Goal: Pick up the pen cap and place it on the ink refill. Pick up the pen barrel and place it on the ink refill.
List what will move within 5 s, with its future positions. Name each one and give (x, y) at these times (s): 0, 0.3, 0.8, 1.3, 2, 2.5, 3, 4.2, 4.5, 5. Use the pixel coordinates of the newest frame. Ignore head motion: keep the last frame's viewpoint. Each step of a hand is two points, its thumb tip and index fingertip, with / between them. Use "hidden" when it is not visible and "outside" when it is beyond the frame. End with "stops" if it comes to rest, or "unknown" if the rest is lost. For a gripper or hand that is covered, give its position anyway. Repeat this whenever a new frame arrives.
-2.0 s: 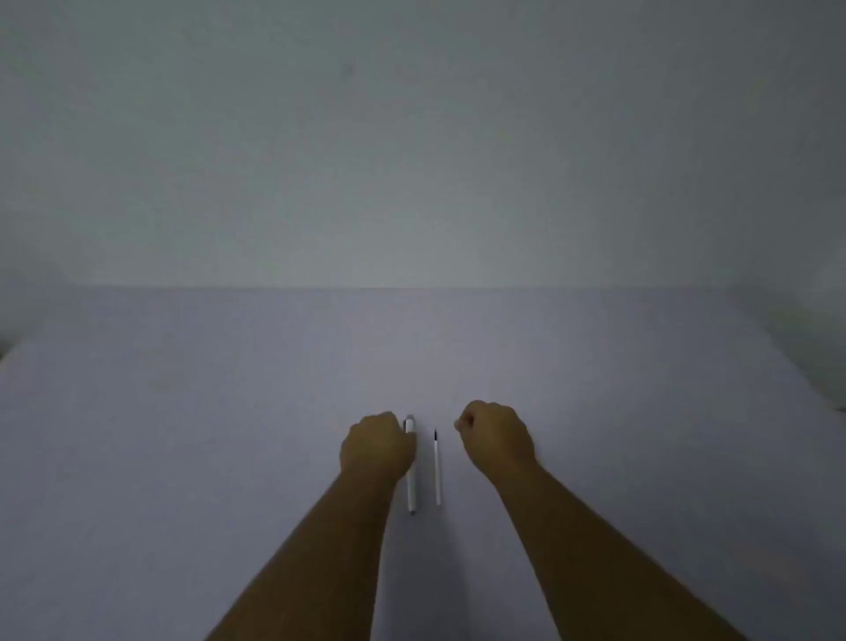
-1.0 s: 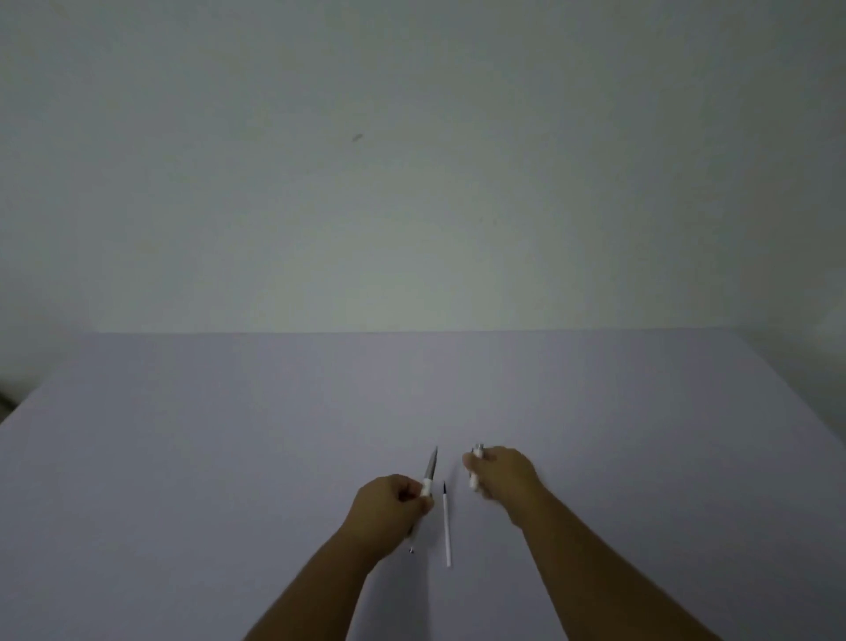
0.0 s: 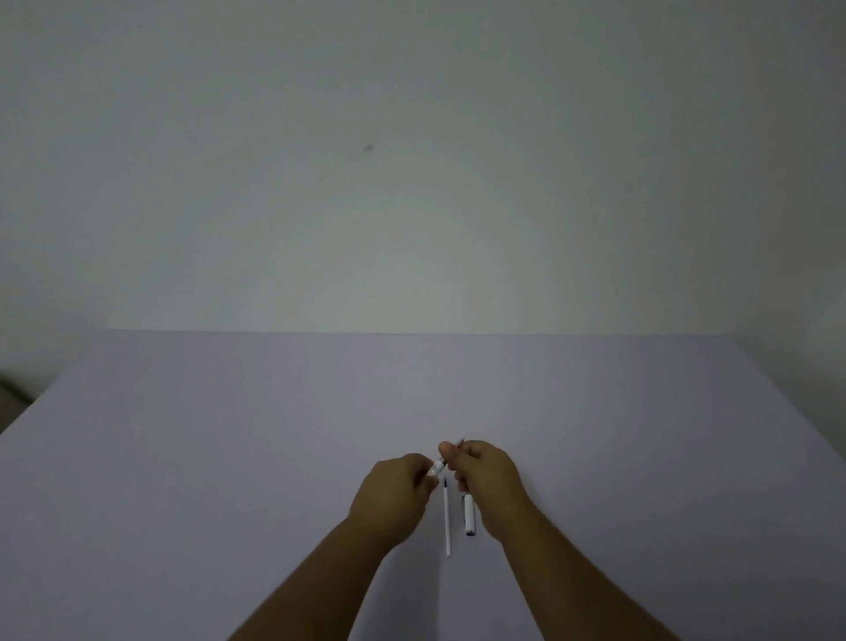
white pen barrel: (420, 485) (422, 475) (424, 476) (422, 473) (422, 469) (421, 468) (428, 470) (440, 498) (451, 502) (428, 501)
silver pen tip section: (452, 452) (459, 453) (459, 463) (458, 463) (462, 456) (461, 450) (464, 426) (480, 510) stops
clear refill with dark ink: hidden hidden hidden hidden hidden hidden hidden (450, 452) (471, 450) (502, 516)
left hand: (433, 465)/(434, 470) (428, 463)/(439, 468) (427, 461)/(431, 473) (426, 458)/(427, 474) (425, 455)/(430, 466) (425, 454)/(429, 464) (430, 461)/(448, 444) (444, 471)/(453, 461) (456, 478)/(467, 469) (435, 487)/(439, 480)
right hand: (441, 442)/(445, 465) (449, 443)/(442, 449) (450, 456)/(450, 456) (442, 441)/(449, 455) (450, 459)/(447, 446) (451, 447)/(449, 443) (463, 420)/(457, 409) (475, 449)/(472, 457) (478, 428)/(476, 433) (495, 490)/(505, 509)

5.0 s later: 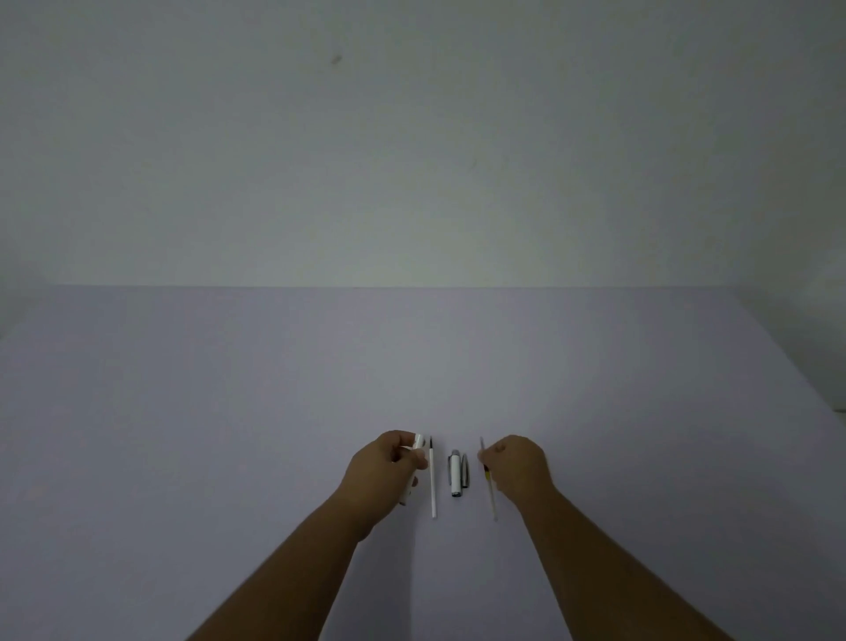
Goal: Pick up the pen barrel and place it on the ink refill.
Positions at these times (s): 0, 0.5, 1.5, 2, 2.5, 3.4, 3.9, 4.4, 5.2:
white pen barrel: (411, 467) (399, 465) (405, 454) (423, 450) (408, 454) (414, 448) (417, 443) (426, 432) (429, 436)
silver pen tip section: (465, 472) (465, 472) (465, 472) (465, 472) (466, 474) (459, 394) (450, 413) (460, 415) (465, 419)
white ink refill: (432, 477) (432, 477) (431, 417) (441, 425) (424, 426) (434, 425) hidden hidden hidden
left hand: (418, 452)/(423, 444) (407, 449)/(407, 442) (418, 443)/(419, 439) (429, 441)/(436, 438) (415, 445)/(421, 446) (422, 432)/(435, 426) (425, 429)/(438, 425) (439, 418)/(447, 421) (441, 426)/(442, 432)
right hand: (481, 451)/(492, 472) (446, 436)/(448, 447) (441, 404)/(434, 417) (446, 402)/(448, 412) (466, 458)/(475, 471) (462, 387)/(456, 390) (446, 407)/(446, 403) (443, 389)/(452, 411) (451, 400)/(449, 413)

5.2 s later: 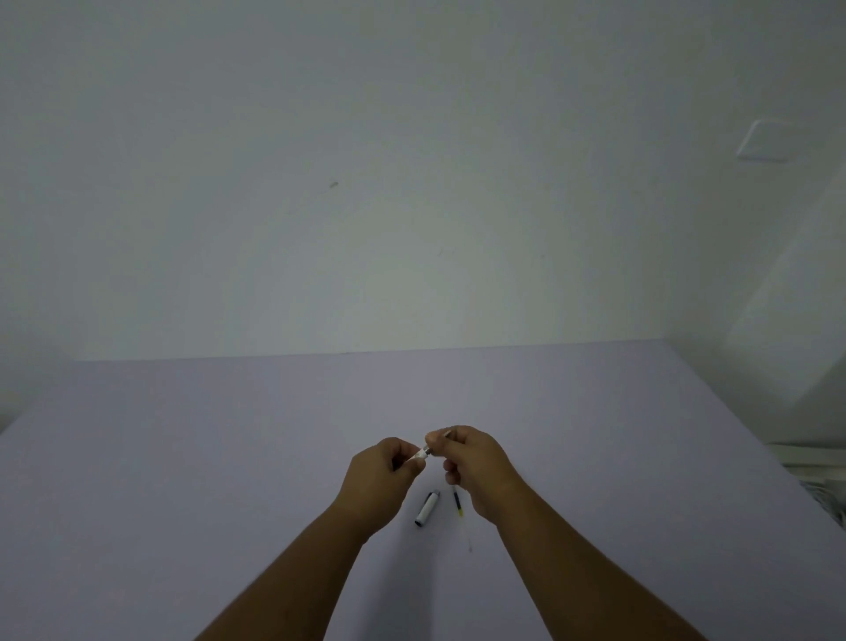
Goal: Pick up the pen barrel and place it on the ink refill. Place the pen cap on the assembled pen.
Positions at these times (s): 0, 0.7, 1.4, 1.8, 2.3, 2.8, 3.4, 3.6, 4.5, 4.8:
white pen barrel: (410, 463) (414, 456) (420, 457) (416, 455) (410, 454) (374, 486) (384, 497) (397, 491) (403, 495) (411, 490)
white pen cap: (427, 509) (427, 509) (427, 509) (427, 509) (427, 509) (425, 508) (422, 428) (420, 419) (416, 438) (415, 435)
silver pen tip section: (436, 443) (442, 433) (445, 440) (442, 433) (434, 440) (385, 443) (397, 450) (408, 446) hidden hidden
left hand: (419, 454)/(420, 459) (425, 443)/(423, 448) (430, 445)/(428, 452) (424, 445)/(422, 451) (416, 445)/(413, 454) (377, 476)/(391, 468) (392, 493)/(398, 485) (403, 489)/(411, 481) (412, 487)/(417, 480) (418, 485)/(422, 475)
right hand: (426, 432)/(425, 443) (436, 432)/(431, 434) (435, 425)/(442, 446) (435, 429)/(432, 435) (430, 433)/(428, 444) (421, 492)/(434, 498) (422, 420)/(419, 427) (419, 407)/(416, 415) (409, 427)/(410, 442) (437, 426)/(433, 444)

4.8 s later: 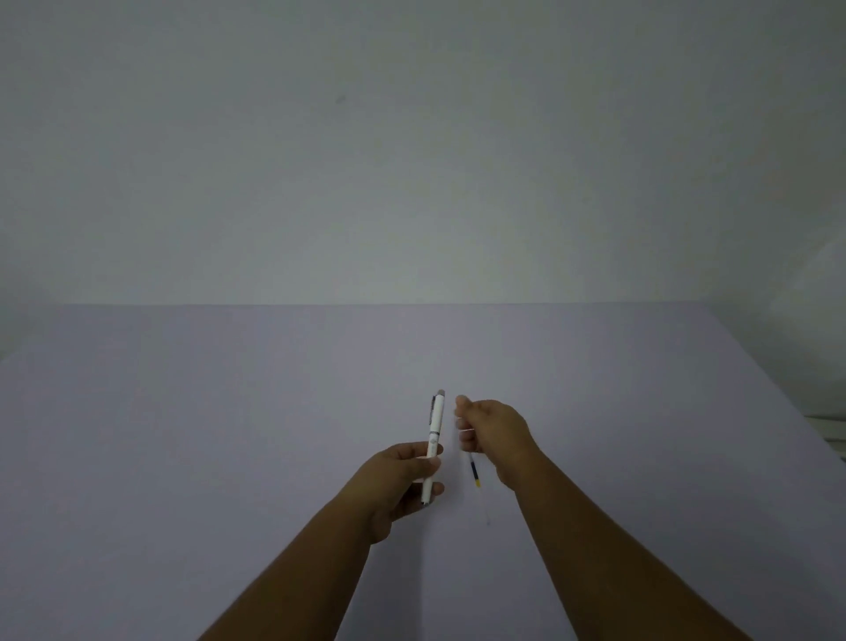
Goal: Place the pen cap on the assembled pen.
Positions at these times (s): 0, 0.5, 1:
white pen barrel: (430, 469) (443, 505) (446, 512)
white pen cap: (436, 411) (439, 454) (443, 461)
left hand: (438, 464)/(441, 453) (449, 495)/(438, 488) (451, 504)/(440, 495)
right hand: (458, 399)/(453, 418) (478, 490)/(482, 483) (471, 496)/(470, 488)

